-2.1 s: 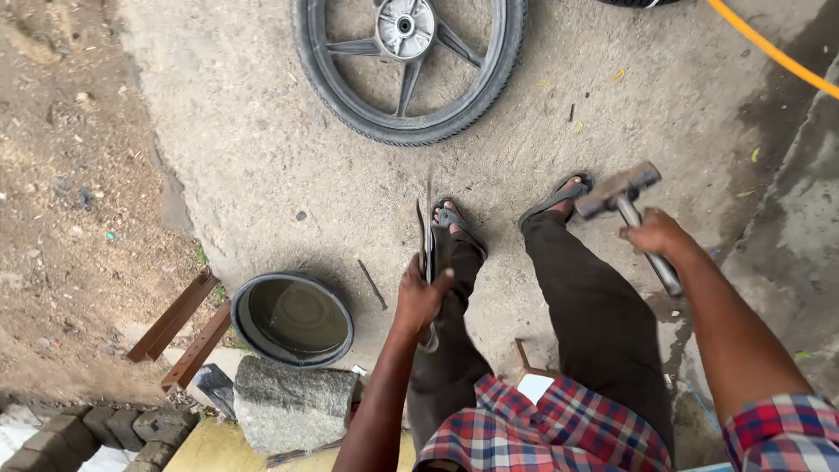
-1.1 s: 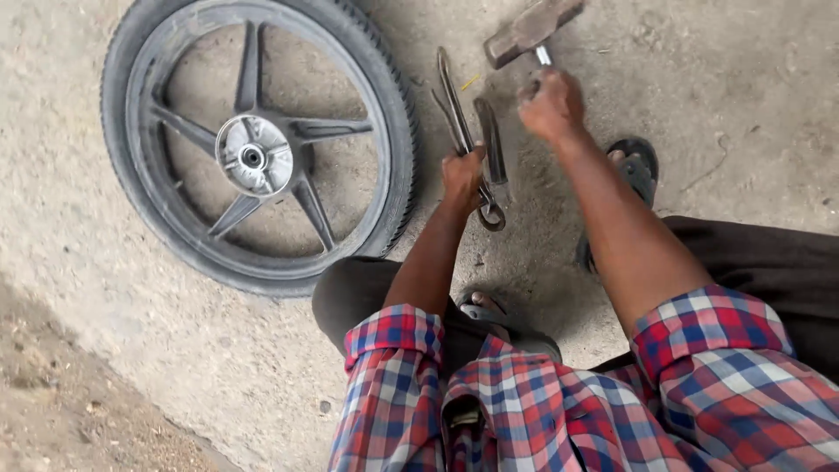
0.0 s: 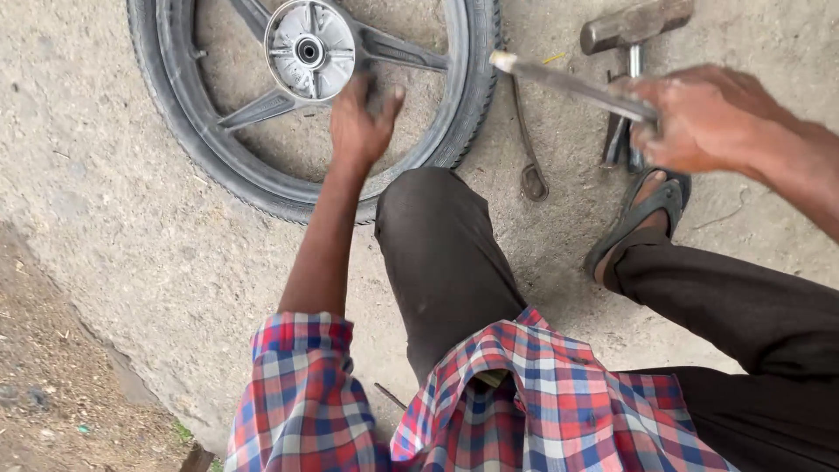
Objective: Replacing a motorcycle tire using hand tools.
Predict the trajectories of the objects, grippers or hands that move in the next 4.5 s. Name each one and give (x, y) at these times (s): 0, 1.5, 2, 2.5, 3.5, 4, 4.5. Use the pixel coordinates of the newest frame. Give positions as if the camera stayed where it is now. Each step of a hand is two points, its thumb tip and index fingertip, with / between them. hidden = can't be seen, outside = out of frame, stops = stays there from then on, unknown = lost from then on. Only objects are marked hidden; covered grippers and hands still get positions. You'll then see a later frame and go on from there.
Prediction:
five-spoke motorcycle wheel with worn tire: (309, 52) (311, 48) (295, 53) (296, 53) (315, 54) (323, 50) (328, 49)
long shiny steel tire lever: (616, 102) (553, 135) (555, 120) (546, 115) (581, 115) (584, 100) (578, 117)
left hand: (403, 97)/(376, 82) (395, 161)/(398, 157) (395, 156)/(396, 149) (394, 151)/(395, 146) (245, 158)/(198, 178) (248, 155)/(240, 192) (242, 152)/(220, 194)
right hand: (656, 139)/(631, 94) (577, 167)/(562, 129) (570, 152)/(553, 113) (557, 145)/(546, 107) (583, 116)/(603, 119) (600, 114)/(603, 78) (591, 121)/(609, 120)

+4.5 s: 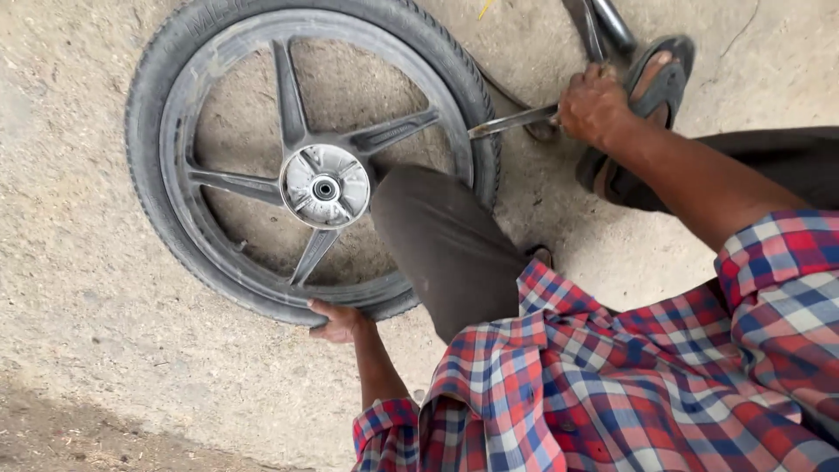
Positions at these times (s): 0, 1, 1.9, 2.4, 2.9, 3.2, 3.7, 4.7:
five-spoke motorcycle wheel with worn tire: (321, 181) (320, 223) stops
small sledgehammer with steel handle: (610, 18) (610, 18) (555, 13) (529, 10) (563, 18) (593, 149) (575, 126) (554, 99)
long shiny steel tire lever: (551, 113) (543, 151) stops
flat curved steel chisel bar: (585, 26) (564, 46) (477, 94) (479, 115) (479, 114) (490, 119) (487, 119) (469, 92)
left hand: (307, 305)/(310, 337) (319, 225)/(273, 225) (475, 117)/(494, 86) (514, 94)/(484, 116) (503, 96)/(482, 105) (509, 108)/(491, 110) (505, 103)/(489, 107) (494, 68)/(481, 79)
right hand: (564, 113)/(581, 98) (567, 75)/(587, 48) unknown

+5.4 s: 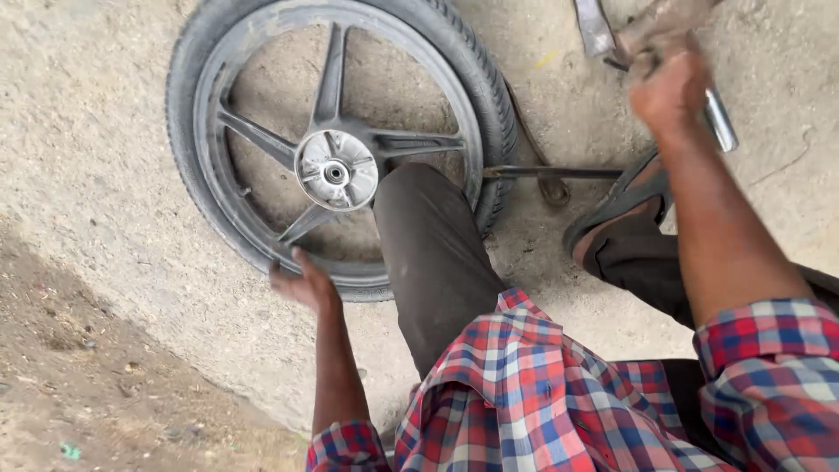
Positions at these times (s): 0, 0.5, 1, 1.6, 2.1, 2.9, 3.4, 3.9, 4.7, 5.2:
five-spoke motorcycle wheel with worn tire: (336, 165) (350, 153) (359, 151) (367, 189) (376, 179) (393, 170) (386, 188) (388, 190) (371, 166) (381, 161)
small sledgehammer with steel handle: (688, 59) (629, 107) stops
long shiny steel tire lever: (566, 172) (580, 166) (596, 50) (613, 48) (619, 56) outside (640, 7) (640, 39) outside outside
left hand: (298, 243)/(274, 253) (302, 255)/(270, 285) (307, 257)/(277, 287) (180, 191)/(173, 203) (201, 177)/(191, 191) (211, 181)/(199, 193) (194, 190)/(184, 198) (220, 89)/(196, 84) (274, 34)/(242, 21) (280, 32)/(251, 20)
right hand: (640, 70)/(649, 57) (553, 180)/(565, 167) (543, 77)/(557, 66) (542, 72)/(565, 39) (522, 80)/(548, 72) (535, 37)/(563, 9) (560, 55)/(586, 13) (546, 75)/(573, 53) outside outside

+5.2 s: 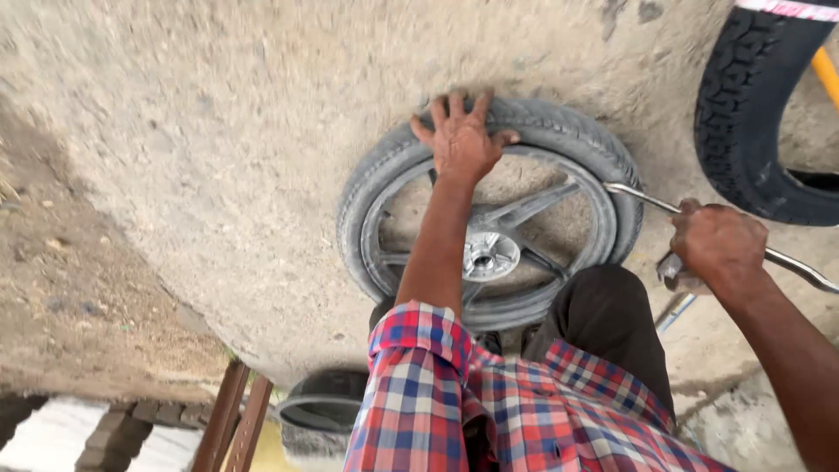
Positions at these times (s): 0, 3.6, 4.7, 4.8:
five-spoke motorcycle wheel with worn tire: (486, 241) (486, 284) (454, 333) (452, 336)
long shiny steel tire lever: (718, 232) (612, 260) (303, 293) (307, 293)
left hand: (510, 137)/(482, 90) (351, 282)/(338, 273) (400, 297)/(376, 277) (401, 297)/(377, 276)
right hand: (673, 215)/(681, 211) (605, 276)/(625, 241) (338, 308)/(332, 309) (335, 300)/(327, 299)

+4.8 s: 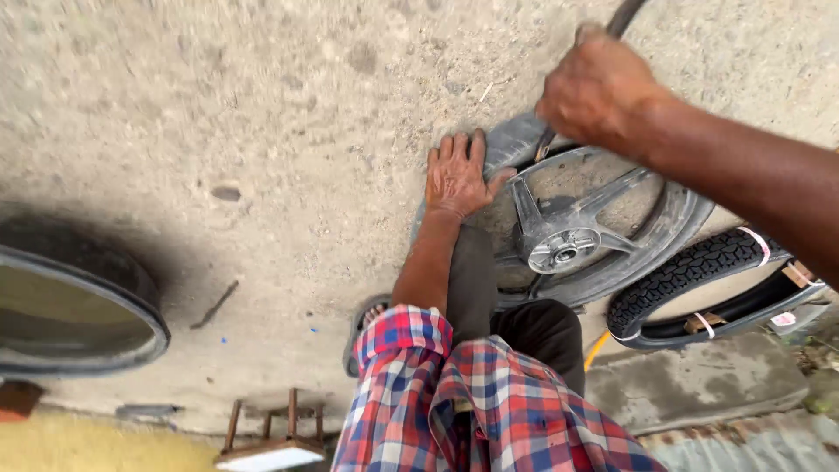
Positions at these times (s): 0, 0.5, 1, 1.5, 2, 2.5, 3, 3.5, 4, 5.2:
five-spoke motorcycle wheel with worn tire: (564, 236) (566, 247) (595, 196) (587, 177) (586, 182) (570, 180) (589, 186) (579, 192) (591, 185) (597, 152)
long shiny steel tire lever: (590, 68) (569, 50) (827, 319) (605, 330) (597, 324) stops
left hand: (514, 169)/(476, 129) (502, 171)/(465, 132) (493, 122)/(451, 78) (505, 120)/(467, 71) (519, 303)/(534, 258) (508, 278)/(495, 263) (509, 283)/(496, 269) (520, 299)/(504, 270) (510, 328)/(543, 286) unknown
right hand: (574, 107)/(608, 97) (551, 88)/(589, 95) (789, 313)/(798, 306) (604, 361)/(612, 361) (668, 324)/(674, 313) (487, 290)/(510, 254) (500, 293)/(512, 264) (538, 285)/(577, 279) (562, 296)/(552, 289) unknown

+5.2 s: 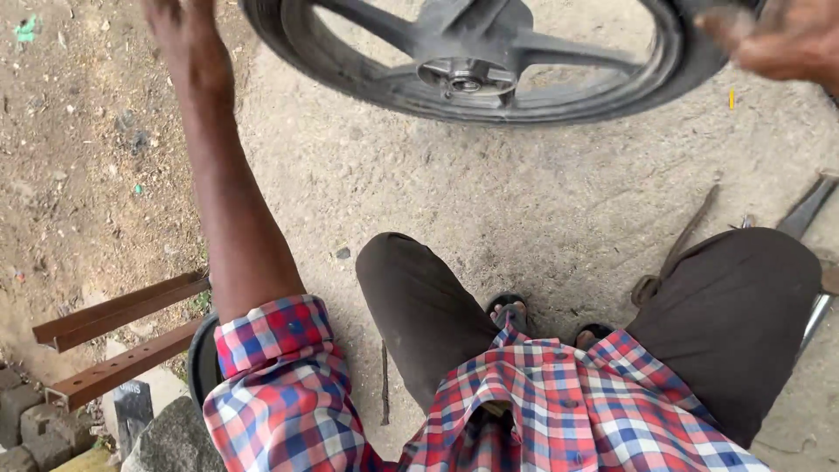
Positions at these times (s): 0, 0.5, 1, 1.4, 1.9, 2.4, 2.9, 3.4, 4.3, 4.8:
five-spoke motorcycle wheel with worn tire: (472, 39) (496, 83) (719, 76) (650, 108) (680, 73) (641, 40) (645, 46) (679, 72) stops
long shiny steel tire lever: (745, 223) (745, 223) (745, 223) (745, 223) (745, 223) outside outside (823, 278) outside outside
left hand: outside (494, 185)/(395, 32) (497, 180)/(449, 187) (473, 130)/(459, 138) (502, 110)/(470, 95) (518, 130)/(465, 115) (524, 126)/(470, 112) (648, 216)/(639, 180) (696, 236)/(668, 188) (664, 218)/(662, 183)

